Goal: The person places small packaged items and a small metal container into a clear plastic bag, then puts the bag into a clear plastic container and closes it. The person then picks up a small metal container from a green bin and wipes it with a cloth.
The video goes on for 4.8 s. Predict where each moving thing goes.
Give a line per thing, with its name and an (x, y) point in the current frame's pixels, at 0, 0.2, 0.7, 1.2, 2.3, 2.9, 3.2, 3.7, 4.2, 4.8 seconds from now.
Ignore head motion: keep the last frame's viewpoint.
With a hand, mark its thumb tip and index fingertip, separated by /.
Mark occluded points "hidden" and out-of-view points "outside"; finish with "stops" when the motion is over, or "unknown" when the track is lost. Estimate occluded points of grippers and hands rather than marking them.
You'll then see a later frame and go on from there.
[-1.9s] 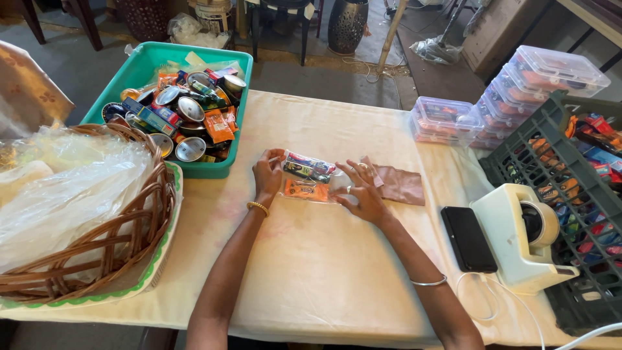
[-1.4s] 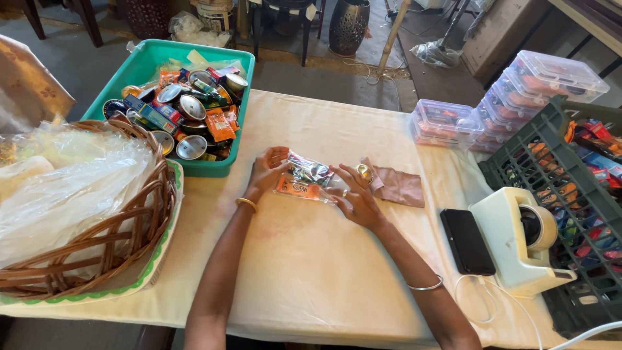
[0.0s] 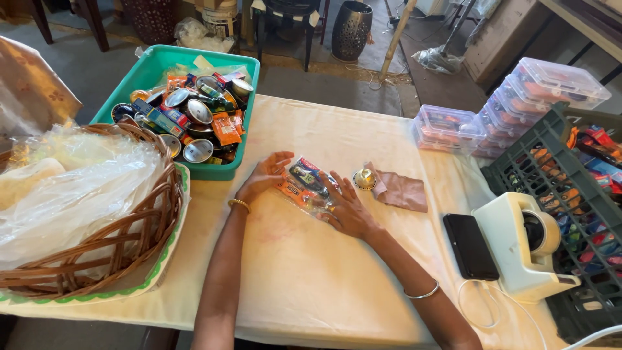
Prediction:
clear plastic bag of small packaged items: (308, 187) (308, 186) (312, 183) (310, 175) (326, 180) (334, 186) stops
left hand: (283, 178)/(289, 154) (285, 183)/(290, 156) (294, 171)/(292, 159) (320, 231)/(316, 204) (307, 161)/(307, 157) (314, 163)/(316, 160) (307, 160)/(310, 157) (307, 157)/(309, 156) (304, 162)/(307, 165) (311, 164)/(309, 155)
right hand: (318, 217)/(313, 203) (316, 216)/(311, 200) (332, 203)/(335, 203) (362, 181)/(360, 174) (367, 174)/(370, 168) (367, 172)/(364, 169) (363, 171)/(362, 158) (365, 169)/(367, 163) (366, 174)/(367, 173) (366, 171)/(364, 167)

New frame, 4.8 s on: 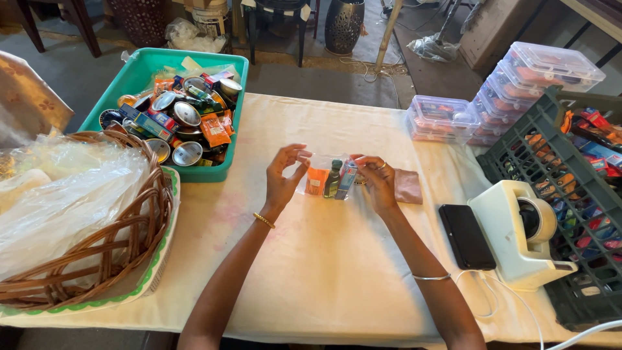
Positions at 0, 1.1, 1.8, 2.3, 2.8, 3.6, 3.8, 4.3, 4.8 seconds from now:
left hand: (306, 160)/(304, 152) (290, 155)/(292, 149) (308, 163)/(301, 151) (311, 166)/(311, 159) (303, 161)/(305, 157) (306, 186)/(309, 181) (306, 185)/(312, 179) (302, 182)/(306, 180) (306, 191)/(309, 189)
right hand: (362, 166)/(360, 162) (361, 171)/(360, 172) (365, 171)/(365, 171) (356, 174)/(367, 162) (349, 179)/(352, 164) (351, 188)/(350, 179) (348, 190)/(355, 179) (355, 191)/(359, 189) (357, 188)/(359, 184)

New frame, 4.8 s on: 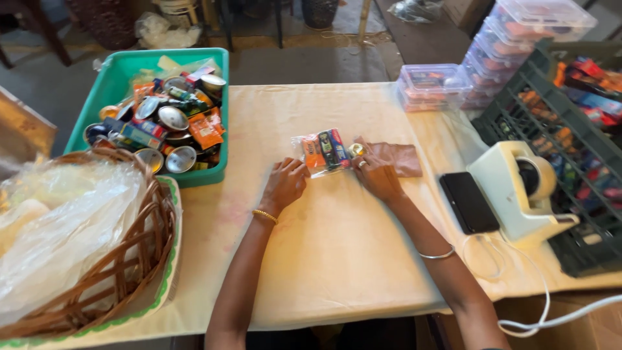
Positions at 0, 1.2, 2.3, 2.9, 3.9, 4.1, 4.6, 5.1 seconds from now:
clear plastic bag of small packaged items: (324, 153) (336, 149) stops
clear plastic box with hinged lid: hidden outside outside (384, 200) (331, 131) (327, 138) (336, 151) (329, 152)
left hand: (303, 177)/(306, 176) (328, 176)/(331, 176) (317, 179)/(322, 175) (317, 178)/(321, 178) (355, 189)/(305, 133) (353, 184)/(308, 143) (352, 184)/(308, 144) (314, 168)/(286, 133)
right hand: (354, 168)/(356, 164) outside outside (402, 237)/(428, 219) (352, 173)/(352, 158) (351, 180)/(353, 163) (348, 194)/(359, 168) (350, 180)/(359, 153)

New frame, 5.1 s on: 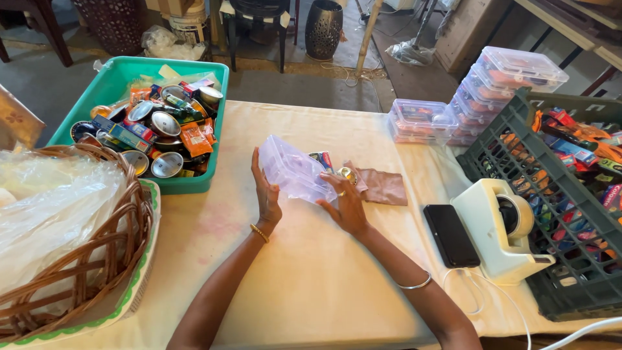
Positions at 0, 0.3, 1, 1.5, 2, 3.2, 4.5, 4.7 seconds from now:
clear plastic bag of small packaged items: (313, 167) (313, 167) (313, 167) (313, 167) (313, 167) (326, 179) (333, 183) (333, 182)
clear plastic box with hinged lid: (295, 171) (302, 169) (294, 182) (298, 178) (307, 179) (280, 149) stops
left hand: (276, 185)/(255, 149) (256, 174)/(267, 147) (269, 171)/(256, 161) (276, 168)/(258, 161) (270, 165)/(267, 150) (246, 166)/(243, 161) (254, 164)/(247, 161) (253, 164)/(246, 160)
right hand: (316, 200)/(326, 174) (353, 177)/(346, 169) (334, 199)/(344, 163) (330, 198)/(336, 171) (358, 167)/(341, 179) (340, 205)/(343, 207) (350, 204)/(362, 206) (352, 194)/(358, 199)

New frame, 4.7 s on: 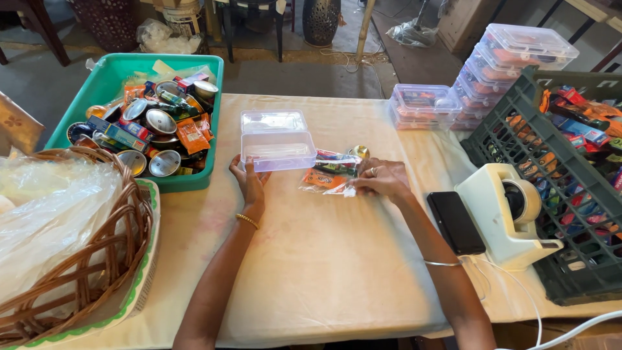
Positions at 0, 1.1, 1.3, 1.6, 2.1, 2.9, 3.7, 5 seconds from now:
clear plastic bag of small packaged items: (331, 172) (341, 158) (336, 161) (333, 162) (320, 179) (318, 183) (324, 188) (319, 191)
clear plastic box with hinged lid: (277, 145) (312, 174) (323, 180) stops
left hand: (248, 157)/(242, 153) (323, 206)/(327, 196) (335, 220)/(331, 203) (296, 178)/(287, 165) (295, 170)/(293, 165) (307, 191)/(308, 170) (310, 205)/(311, 187) (301, 203)/(315, 182)
right hand: (351, 183)/(357, 188) (374, 154)/(374, 153) (367, 156)/(366, 155) (362, 158)/(363, 158) (346, 171)/(350, 170) (342, 189)/(355, 182) (346, 203)/(330, 177) (343, 205)/(327, 175)

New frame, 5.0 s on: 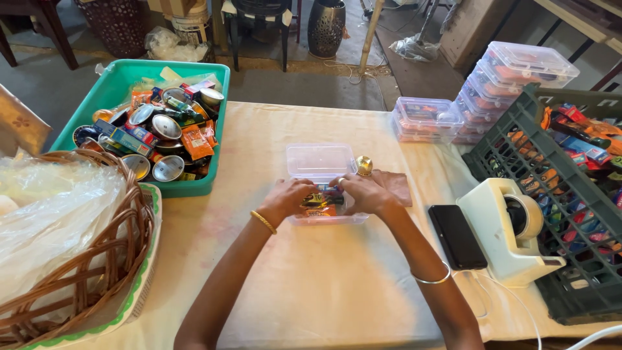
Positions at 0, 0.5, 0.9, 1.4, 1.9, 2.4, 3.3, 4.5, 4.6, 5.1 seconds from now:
clear plastic bag of small packaged items: (323, 200) (326, 201) (318, 200) (321, 201) (320, 195) (315, 191) (307, 185) (304, 184) (305, 183) (309, 180)
clear plastic box with hinged lid: (325, 190) (325, 190) (325, 190) (328, 191) (330, 189) (324, 183) (317, 177) (317, 177) (317, 177) (321, 173)
small round gold metal container: (363, 165) (363, 165) (363, 165) (363, 165) (365, 165) (371, 160) (342, 192) stops
left hand: (303, 212)/(318, 191) (306, 201)/(314, 185) (284, 178)/(289, 173) (294, 191)/(296, 189) (345, 230)/(342, 216) (343, 219)/(335, 208) (335, 211)/(336, 179) (334, 210)/(339, 183) (335, 210)/(342, 186) (333, 206)/(344, 189)
right hand: (346, 215)/(331, 185) (350, 209)/(338, 180) (350, 208)/(344, 187) (352, 189)/(355, 174) (363, 180)/(358, 162) (365, 162)/(378, 146) (343, 188)/(347, 180) (345, 190)/(355, 155) (346, 189)/(354, 155) (366, 157)/(357, 153)

